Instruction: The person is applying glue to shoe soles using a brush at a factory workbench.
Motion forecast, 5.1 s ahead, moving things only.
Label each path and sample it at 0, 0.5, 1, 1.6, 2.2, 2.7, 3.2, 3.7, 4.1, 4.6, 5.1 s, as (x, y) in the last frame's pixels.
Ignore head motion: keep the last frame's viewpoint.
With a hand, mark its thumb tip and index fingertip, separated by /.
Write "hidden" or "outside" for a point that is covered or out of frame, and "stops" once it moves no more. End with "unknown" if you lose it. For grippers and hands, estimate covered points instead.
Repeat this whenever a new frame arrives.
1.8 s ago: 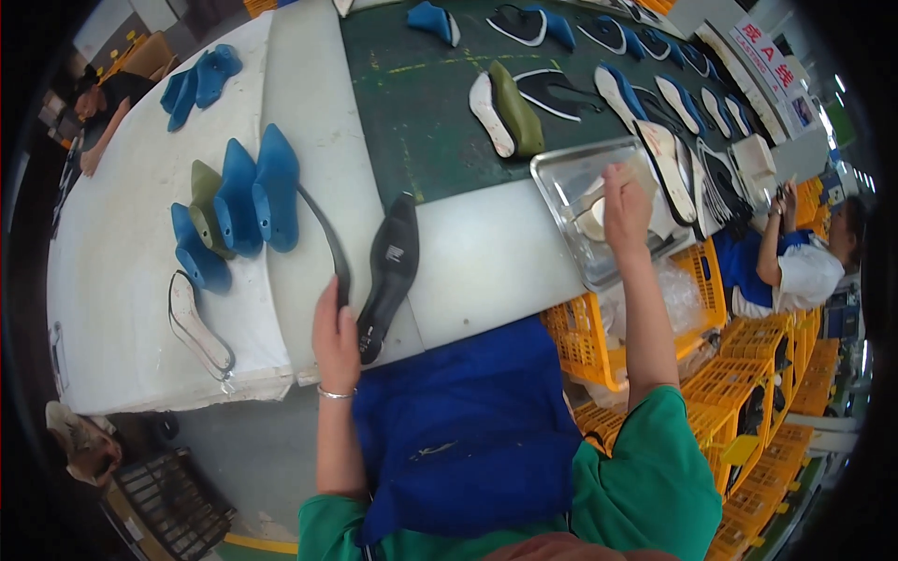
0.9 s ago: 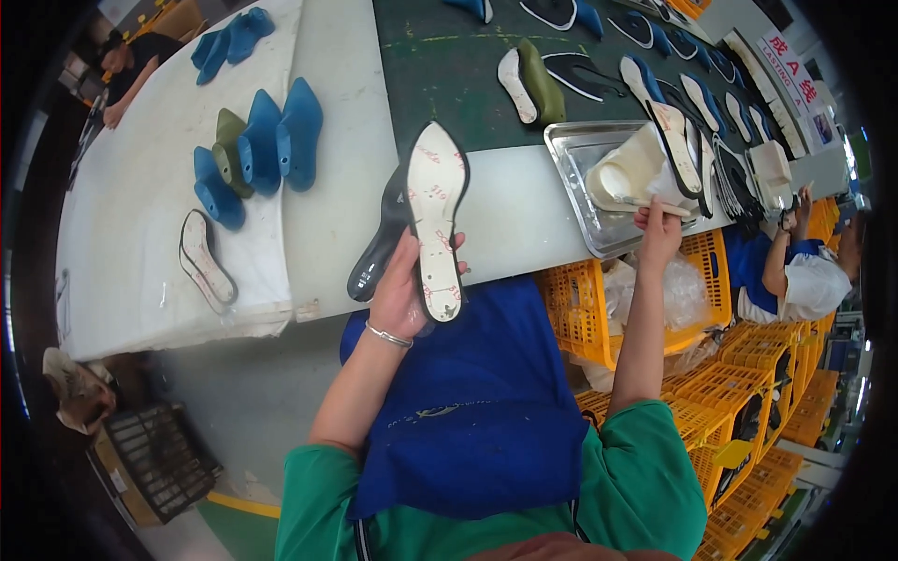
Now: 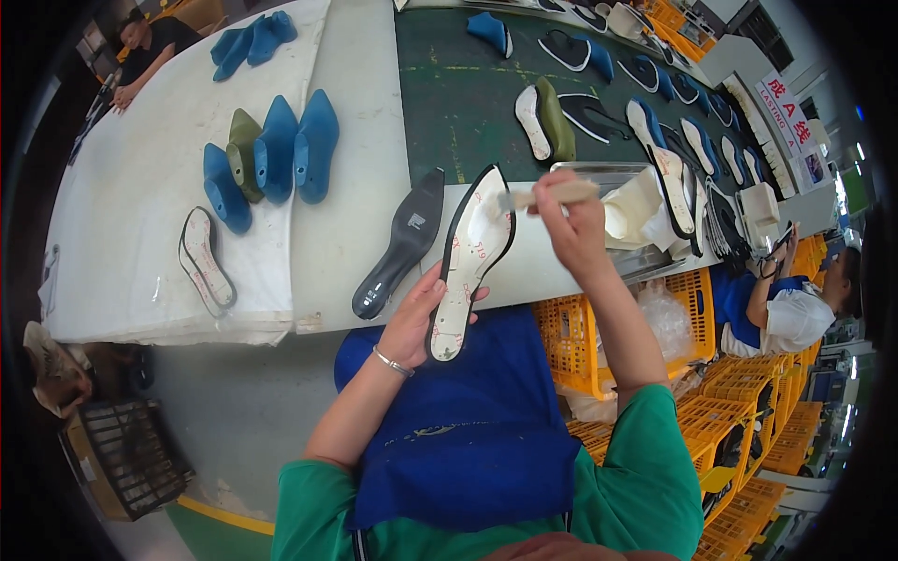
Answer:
wooden glue brush: (547, 195) (563, 160) (576, 151) (589, 167) (554, 232) (525, 262) (501, 260) (504, 233) (531, 208) (515, 246) (560, 181)
black and white shoe sole: (469, 259) (474, 259) (481, 266) (480, 267) (468, 267) (456, 273) (457, 271) (458, 269) stops
left hand: (446, 282)/(461, 253) (445, 288)/(463, 262) (445, 298)/(467, 274) (441, 295)/(464, 267) (445, 281)/(462, 254) (436, 275)/(453, 248) (442, 280)/(453, 254) (441, 279)/(455, 253) (436, 281)/(454, 254) (440, 283)/(457, 256) (440, 289)/(457, 263)
right hand: (536, 193)/(533, 194) (556, 156)/(554, 161) (574, 142)/(569, 149) (583, 161)/(578, 168) (547, 232)/(545, 234) (516, 252)/(517, 256) (487, 253)/(492, 257) (490, 233)/(493, 235) (522, 205)/(521, 212) (502, 241)/(500, 241) (554, 171)/(548, 177)

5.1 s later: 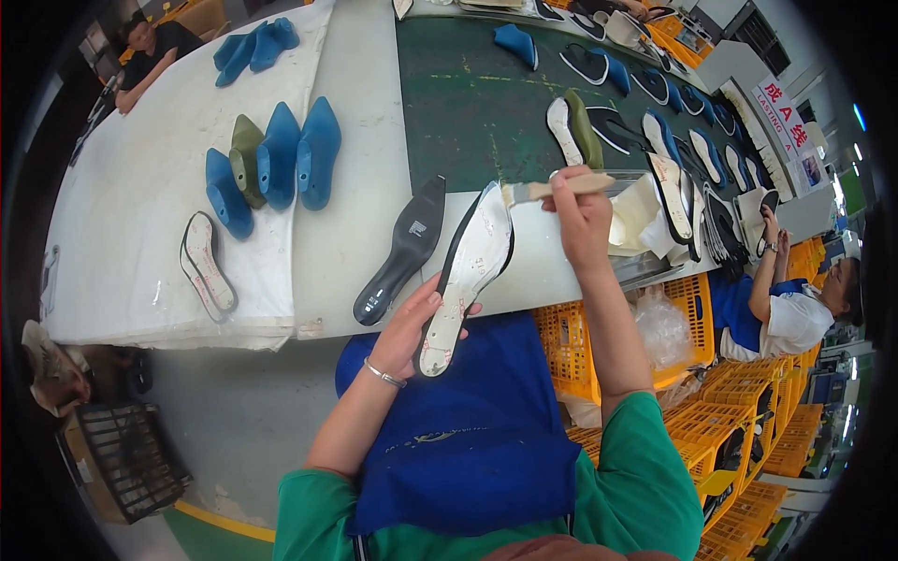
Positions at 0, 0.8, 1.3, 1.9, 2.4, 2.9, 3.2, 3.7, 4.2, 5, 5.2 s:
wooden glue brush: (558, 188) (535, 236) (521, 262) (536, 290) (568, 290) (534, 209) (465, 145) (467, 147) (650, 233) (641, 246) (650, 254)
black and white shoe sole: (466, 276) (433, 246) (490, 212) (530, 226) (579, 215) (526, 131) (450, 95) (436, 108) (464, 128) stops
black and white shoe sole: (406, 251) (406, 251) (406, 251) (406, 251) (406, 251) (406, 251) (406, 251) (411, 247) (411, 234) (446, 248) (450, 251)
blue shoe last: (317, 153) (317, 153) (317, 153) (335, 130) (467, 113) (479, 115) stops
left hand: (441, 295)/(458, 269) (413, 270)/(431, 245) (382, 279)/(374, 252) (340, 164)/(316, 141) (443, 148)/(448, 124) (445, 155)/(440, 135) (375, 199)/(378, 192) (401, 304)/(390, 263) (388, 258)/(400, 238) (417, 270)/(437, 256) (421, 272)/(440, 257)
right hand: (553, 178)/(548, 184) (485, 265)/(478, 266) (496, 271)/(491, 259) (514, 296)/(514, 292) (545, 291)/(543, 284) (520, 215)/(522, 209) (467, 156)/(473, 152) (470, 155)/(477, 151) (645, 226)/(641, 230) (639, 235)/(632, 240) (652, 243)/(643, 247)

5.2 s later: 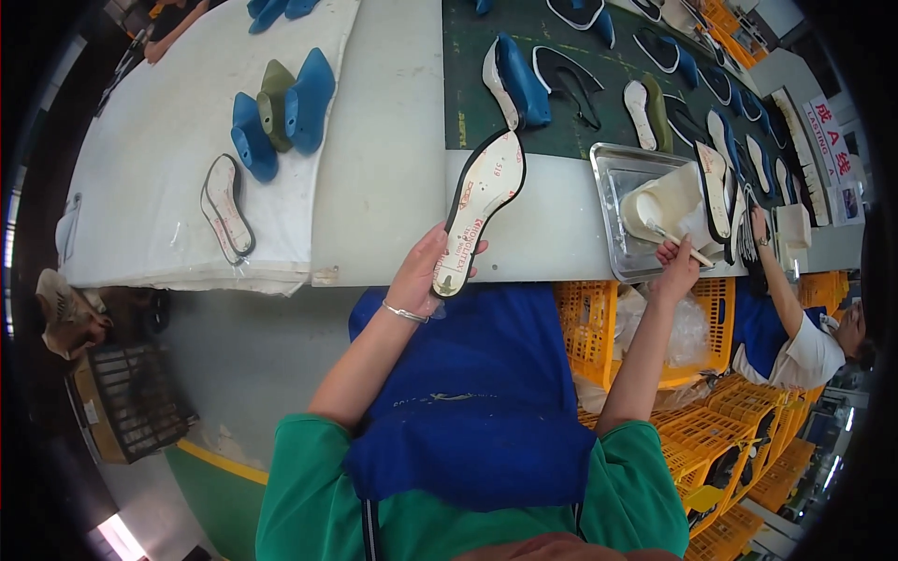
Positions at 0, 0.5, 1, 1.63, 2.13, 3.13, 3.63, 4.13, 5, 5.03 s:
wooden glue brush: (682, 245) (551, 200) (570, 186) (578, 160) (593, 174) (584, 175) (544, 217) (555, 187) (504, 229) (510, 222)
black and white shoe sole: (476, 210) (486, 217) (485, 217) (491, 224) (487, 222) (479, 220) stops
left hand: (443, 229)/(465, 216) (450, 246)/(466, 226) (444, 249)/(462, 227) (445, 258)/(463, 234) (438, 258)/(460, 236) (441, 245)/(462, 225) (445, 241)/(468, 227) (451, 249)/(470, 229) stops
right hand: (686, 235)/(676, 237) (544, 195)/(541, 193) (554, 184)/(554, 183) (574, 149)/(573, 150) (582, 168)/(582, 170) (572, 169)/(570, 175) (533, 214)/(533, 218) (547, 179)/(541, 184) (485, 227)/(495, 224) (489, 217)/(499, 217)

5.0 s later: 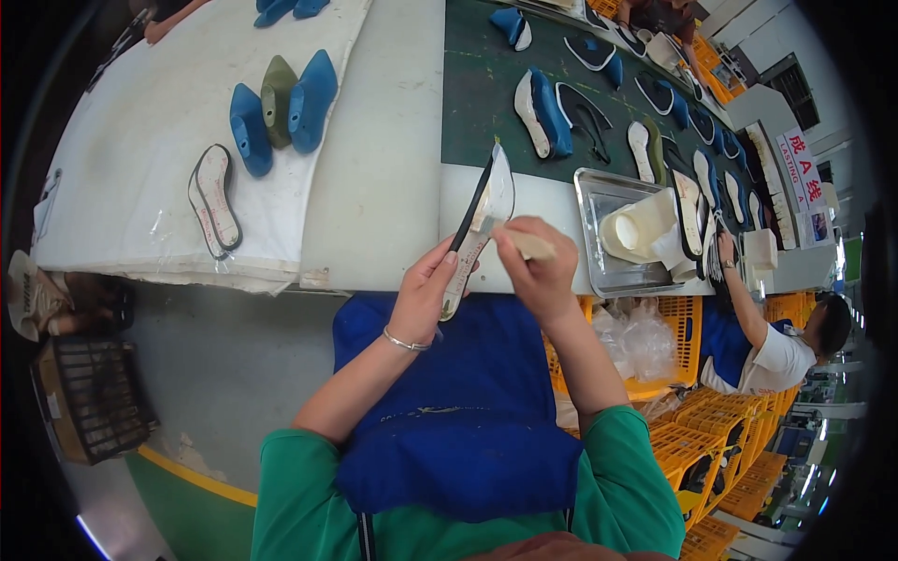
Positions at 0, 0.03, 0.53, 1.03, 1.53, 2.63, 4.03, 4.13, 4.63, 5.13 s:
wooden glue brush: (514, 237) (520, 231) (563, 151) (537, 224) (578, 156) (589, 166) (538, 257) (532, 256) (548, 266) (567, 268)
black and white shoe sole: (528, 115) (528, 115) (528, 115) (528, 115) (528, 115) (528, 115) (521, 218) stops
black and white shoe sole: (477, 229) (478, 229) (484, 236) (477, 230) (482, 234) (453, 224) hidden hidden hidden hidden
blue shoe last: (312, 101) (312, 101) (312, 101) (312, 101) (312, 101) (312, 101) (365, 98) (394, 103) (453, 109) (434, 122)
left hand: (452, 254)/(464, 234) (453, 255)/(465, 235) (450, 257)/(466, 239) (443, 250)/(461, 235) (439, 258)/(458, 243) (415, 251)/(431, 237) (358, 138)/(338, 125) (383, 148)/(361, 132) (437, 156)/(419, 136) (428, 166)/(404, 148)
right hand: (496, 234)/(506, 231) (501, 225)/(510, 225) (555, 141)/(556, 150) (520, 218)/(525, 217) (571, 151)/(568, 157) (588, 156)/(582, 161) (522, 258)/(518, 263) (521, 258)/(520, 264) (542, 265)/(544, 264) (559, 265)/(558, 263)

